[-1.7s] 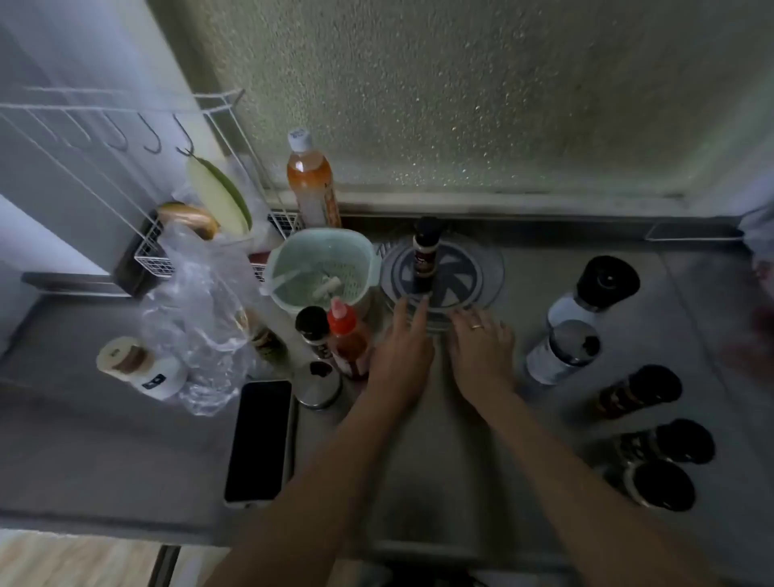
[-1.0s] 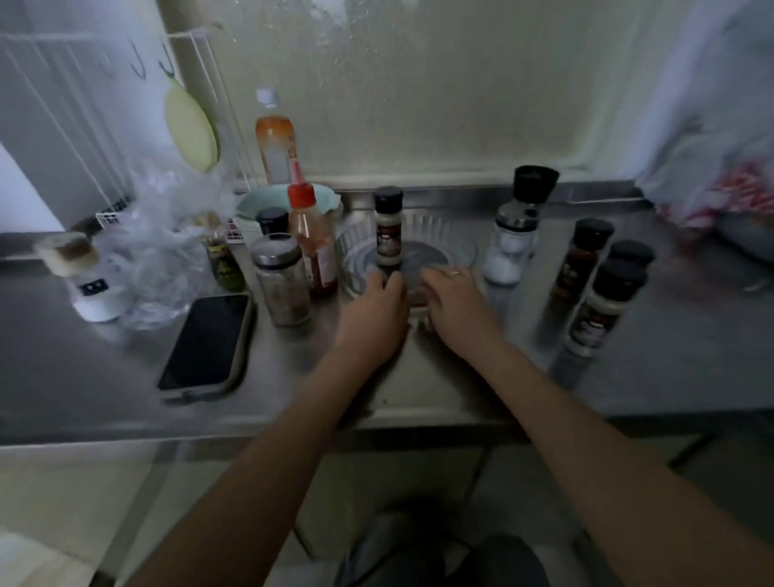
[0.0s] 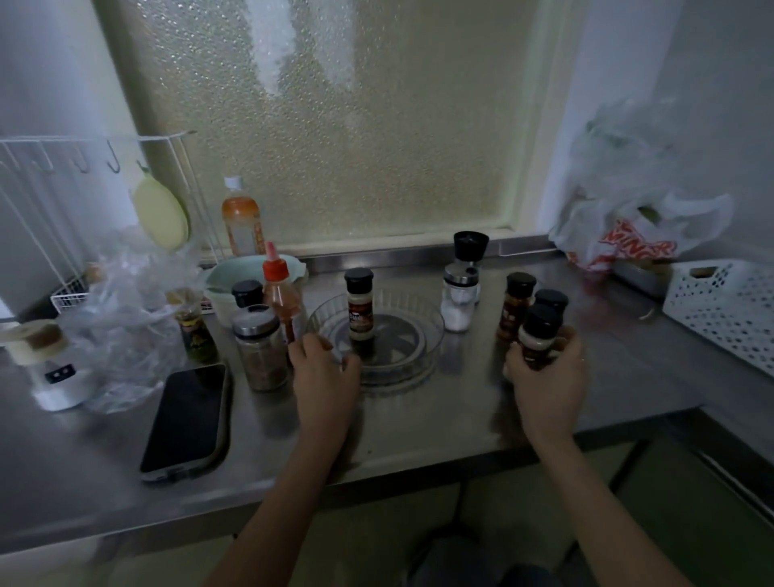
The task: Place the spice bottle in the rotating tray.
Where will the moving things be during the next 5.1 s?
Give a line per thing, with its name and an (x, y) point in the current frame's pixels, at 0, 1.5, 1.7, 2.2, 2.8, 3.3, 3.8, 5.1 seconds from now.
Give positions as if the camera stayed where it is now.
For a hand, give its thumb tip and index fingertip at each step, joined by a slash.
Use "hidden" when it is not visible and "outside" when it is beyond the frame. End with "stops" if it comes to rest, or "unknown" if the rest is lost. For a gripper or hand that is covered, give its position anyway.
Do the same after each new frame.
clear round rotating tray: (377, 339) (383, 341) (384, 336) (385, 340) (378, 346) (386, 340) (385, 340) (393, 342)
black-capped spice bottle with dark red label: (536, 339) (323, 289) stops
black-capped dark spice bottle: (550, 303) (424, 296) (387, 316) (358, 317) stops
black-capped orange-red spice bottle: (515, 306) (515, 306) (515, 306) (511, 302) (398, 323) (362, 317) stops
steel-lidded glass salt shaker: (458, 298) (458, 298) (458, 298) (458, 298) (458, 298) (459, 295) (456, 270) (413, 322)
black-topped salt grinder: (469, 253) (469, 253) (469, 253) (469, 253) (469, 253) (469, 253) (469, 253) (459, 266)
left hand: (350, 356)/(330, 348) (327, 340)/(325, 330) (335, 342)/(324, 313) (321, 331)/(328, 330) (337, 345)/(334, 319) (353, 353)/(329, 310) (349, 340)/(335, 320) (357, 344)/(332, 330)
right hand: (514, 346)/(546, 331) (423, 304)/(440, 284) (379, 328)/(399, 303) (488, 304)/(504, 271) (383, 320)/(397, 269) (455, 281)/(470, 242) (444, 275)/(464, 228) (446, 273)/(468, 263)

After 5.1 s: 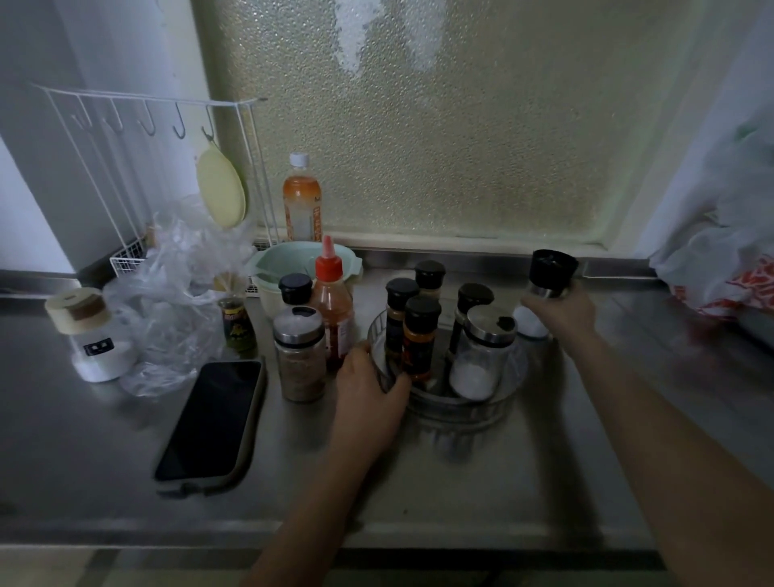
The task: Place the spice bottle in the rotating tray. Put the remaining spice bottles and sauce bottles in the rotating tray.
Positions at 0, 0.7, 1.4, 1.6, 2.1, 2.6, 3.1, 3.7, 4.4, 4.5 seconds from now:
black-topped salt grinder: (543, 292) (513, 326) (509, 343) stops
steel-lidded shaker of brown spice: (300, 353) (300, 353) (292, 341) (300, 339) (409, 341) (414, 340) (486, 285) stops
sauce bottle with red nozzle: (333, 306) (333, 306) (333, 306) (333, 306) (333, 306) (333, 306) (333, 293) (405, 333) (424, 302) (424, 302)
black-capped spice bottle with dark blue label: (295, 290) (295, 290) (295, 290) (295, 290) (295, 290) (295, 290) (295, 290) (295, 290) (283, 309) (281, 306)
left hand: (407, 369)/(380, 344) (405, 370)/(383, 342) (323, 351)/(254, 336) (331, 349)/(288, 336) (450, 364)/(403, 323) (450, 362)/(392, 324) (360, 303)/(316, 291) (430, 329)/(405, 298) (308, 312)/(265, 301) (310, 305)/(275, 301)
right hand: (521, 295)/(550, 285) (490, 333)/(503, 320) (494, 401)/(496, 410) (469, 439)/(468, 396) (489, 439)/(473, 394) (479, 456)/(455, 394) (510, 438)/(488, 397) (509, 448)/(486, 391) (512, 448)/(490, 387) (510, 458)/(478, 391)

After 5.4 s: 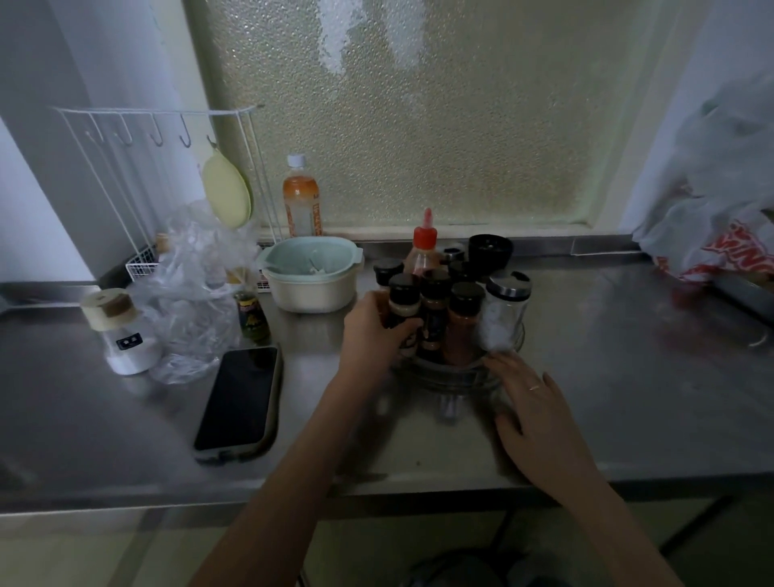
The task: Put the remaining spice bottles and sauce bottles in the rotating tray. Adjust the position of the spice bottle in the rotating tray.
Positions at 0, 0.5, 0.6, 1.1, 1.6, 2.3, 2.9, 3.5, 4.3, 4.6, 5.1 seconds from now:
black-topped salt grinder: (487, 257) (487, 257) (487, 257) (487, 257) (487, 257) (487, 257) (487, 257) (487, 257) (487, 257) (469, 316) (446, 305)
steel-lidded shaker of brown spice: (452, 257) (452, 257) (452, 257) (452, 257) (452, 257) (452, 257) (452, 257) (452, 257) (452, 257) (508, 317) (514, 307)
black-capped spice bottle with dark blue label: (404, 310) (377, 286) stops
small yellow-capped oil bottle: (250, 312) (244, 298) (244, 300) (335, 294) (397, 304) (422, 249) stops
beige-lidded jar of white seasoning: (121, 332) (121, 332) (121, 332) (121, 332) (121, 332) (116, 325) (388, 295) (414, 322) (407, 272) stops
crumpled clear plastic bag: (191, 293) (191, 293) (191, 293) (200, 276) (211, 283) stops
left hand: (417, 321)/(397, 302) (264, 306)/(219, 299) (272, 308)/(225, 297) (364, 301)/(267, 236) (414, 328)/(357, 253) (162, 334)/(109, 334) (423, 319)/(392, 288) (427, 346)/(407, 315) (431, 358)/(413, 351) (444, 335)/(413, 315) (471, 312)/(421, 284)
right hand: (504, 410)/(485, 355) (492, 414)/(471, 355) (489, 413)/(463, 359) (492, 414)/(469, 360) (489, 416)/(469, 360) (485, 420)/(464, 358) (479, 410)/(466, 366) (486, 408)/(476, 364) (489, 388)/(472, 353) (496, 331)/(532, 291) (493, 324)/(527, 292)

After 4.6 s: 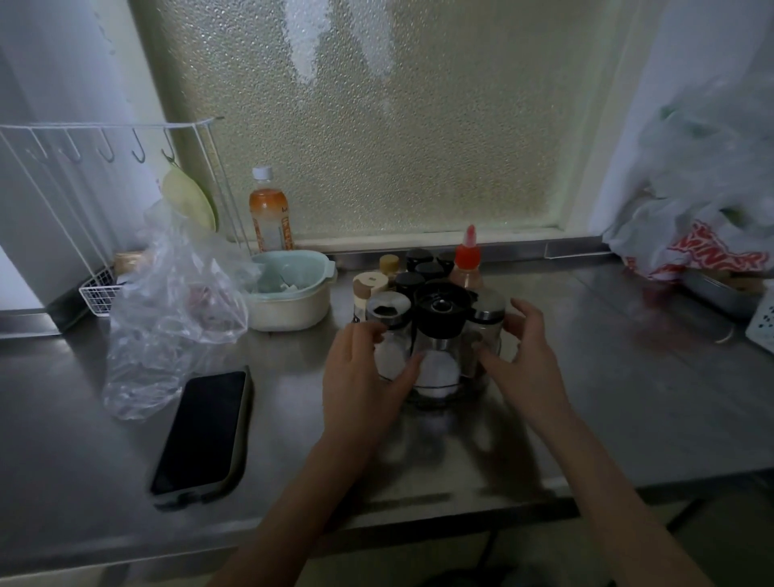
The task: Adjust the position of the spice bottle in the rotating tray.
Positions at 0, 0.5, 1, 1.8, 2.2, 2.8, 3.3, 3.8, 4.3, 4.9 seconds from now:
black-capped spice bottle with dark red label: (379, 269) (379, 269) (379, 269) (379, 269) (379, 269) (379, 269) (379, 269) (379, 269) (379, 269) (421, 343)
black-topped salt grinder: (439, 339) (416, 326) (342, 336) (402, 317) (425, 334) (401, 327) (389, 324) (384, 266) stops
steel-lidded shaker of brown spice: (483, 332) (488, 322) (407, 345) (405, 308) (403, 278) stops
sauce bottle with red nozzle: (467, 265) (467, 265) (467, 265) (466, 312) (464, 318) (464, 318) (442, 325) (412, 335) (383, 319) (370, 310)
black-capped spice bottle with dark blue label: (418, 259) (418, 259) (418, 259) (418, 259) (418, 259) (418, 259) (418, 259) (418, 259) (418, 259) (462, 341)
left hand: (419, 352)/(387, 333) (446, 328)/(394, 300) (366, 323)/(313, 306) (429, 312)/(372, 283) (451, 336)/(409, 297) (429, 360)/(377, 311) (408, 365)/(363, 332) (379, 361)/(366, 329) (409, 360)/(362, 313) (429, 362)/(401, 336)
right hand: (473, 344)/(508, 301) (469, 338)/(502, 303) (392, 357)/(414, 316) (423, 363)/(421, 324) (420, 374)/(431, 348) (419, 395)/(416, 370) (421, 334)/(458, 311) (396, 341)/(427, 308) (443, 405)/(431, 385) (443, 358)/(465, 329)

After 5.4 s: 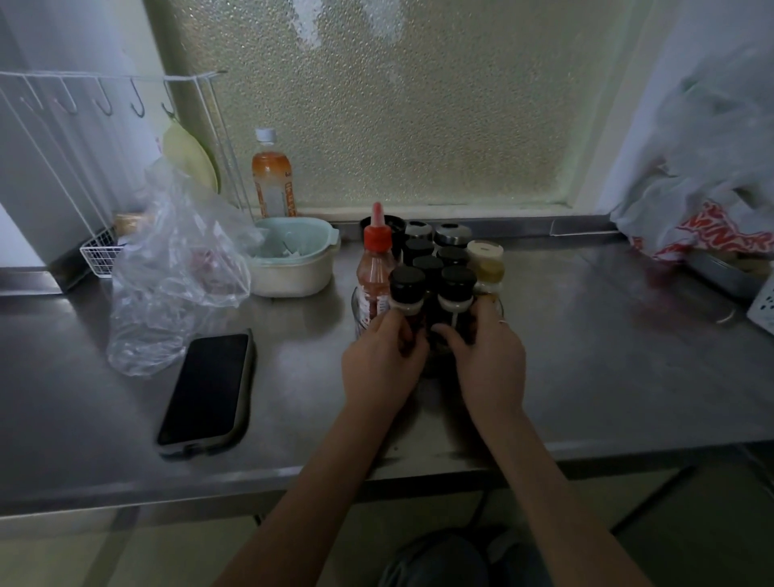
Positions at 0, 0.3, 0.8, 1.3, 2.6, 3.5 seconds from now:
clear round rotating tray: (428, 329) (428, 329) (428, 329) (428, 329) (428, 329) (406, 282)
black-capped spice bottle with dark red label: (406, 303) (408, 302) (408, 306) (407, 306) (401, 304) (390, 263)
black-capped spice bottle with dark blue label: (453, 303) (454, 298) (470, 298) (470, 298) (466, 314) (441, 255)
small yellow-capped oil bottle: (490, 275) (490, 275) (524, 280) (444, 305) stops
left hand: (420, 331)/(403, 341) (418, 330)/(400, 345) (416, 328)/(394, 311) (412, 330)/(394, 313) (412, 325)/(379, 308) (397, 300)/(380, 283)
right hand: (441, 321)/(465, 312) (454, 309)/(465, 320) (500, 291)/(518, 282) (454, 323)/(466, 330) (467, 285)/(439, 245) (451, 287)/(447, 295)

